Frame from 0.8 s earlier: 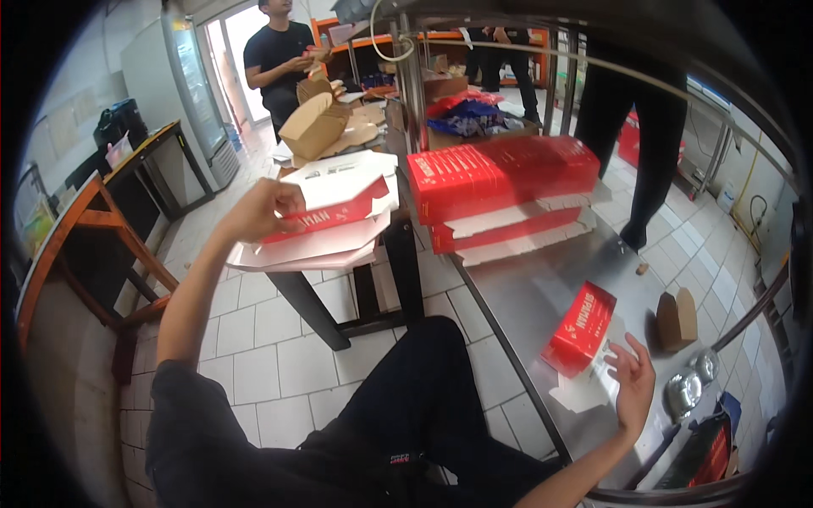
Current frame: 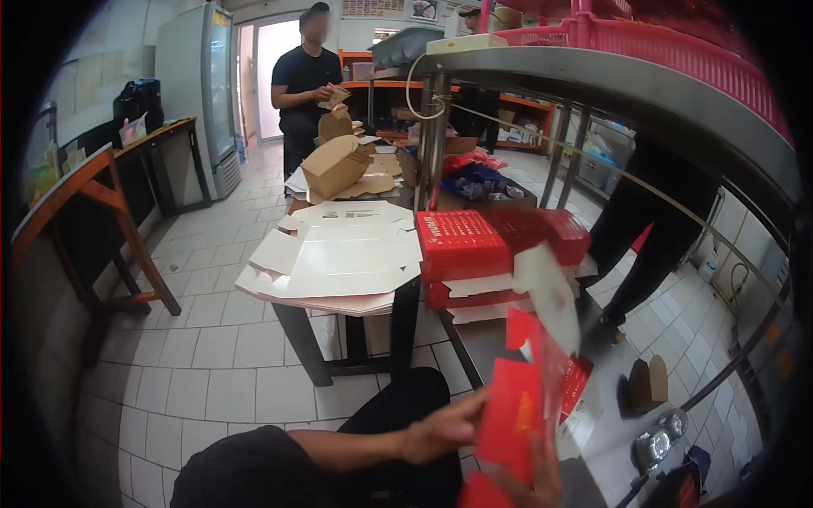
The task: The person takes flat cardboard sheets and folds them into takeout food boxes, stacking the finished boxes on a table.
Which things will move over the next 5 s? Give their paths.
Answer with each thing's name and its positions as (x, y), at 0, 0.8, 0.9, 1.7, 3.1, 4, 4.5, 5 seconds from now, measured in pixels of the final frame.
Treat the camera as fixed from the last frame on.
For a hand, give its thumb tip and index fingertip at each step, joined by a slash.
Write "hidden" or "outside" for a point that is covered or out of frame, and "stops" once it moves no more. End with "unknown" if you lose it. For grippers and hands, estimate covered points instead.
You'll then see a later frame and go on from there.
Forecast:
red and white takeout box blank: (523, 394) (528, 454) (524, 451) (547, 437) (515, 429) (495, 431) (558, 446) (548, 436)
left hand: (501, 437)/(527, 397) (533, 454)/(534, 445) (533, 446)/(532, 440) (522, 451)/(518, 443) (499, 404)/(505, 402) (498, 434)/(505, 422) (468, 433)/(512, 429) (494, 454)/(498, 458)
right hand: (498, 479)/(536, 439) (526, 494)/(543, 475) (529, 494)/(543, 478) outside/(531, 497) (446, 501)/(485, 453) (504, 472)/(532, 458) outside (515, 498)/(523, 485)

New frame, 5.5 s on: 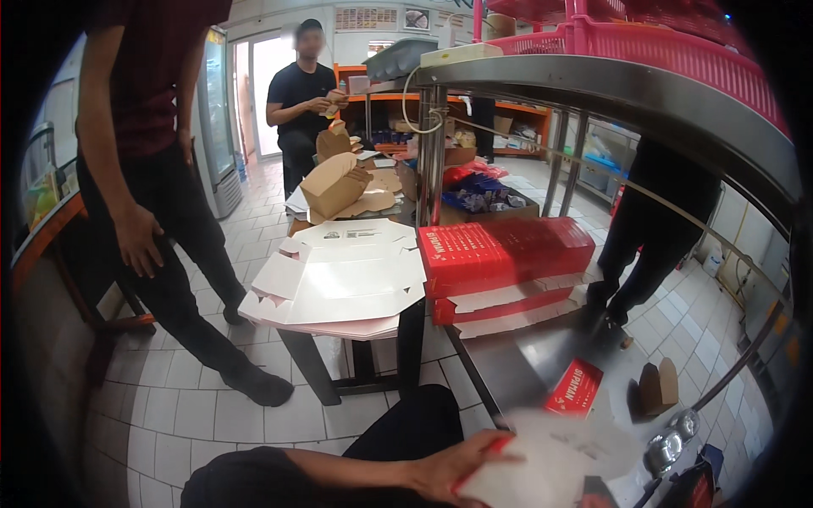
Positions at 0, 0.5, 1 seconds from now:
red and white takeout box blank: (546, 464) (632, 449) (586, 423)
left hand: outside/(523, 458) (592, 429)/(607, 382) (579, 426)/(594, 396)
right hand: outside/(591, 498) (602, 472)/(609, 475) (581, 445)/(595, 425)

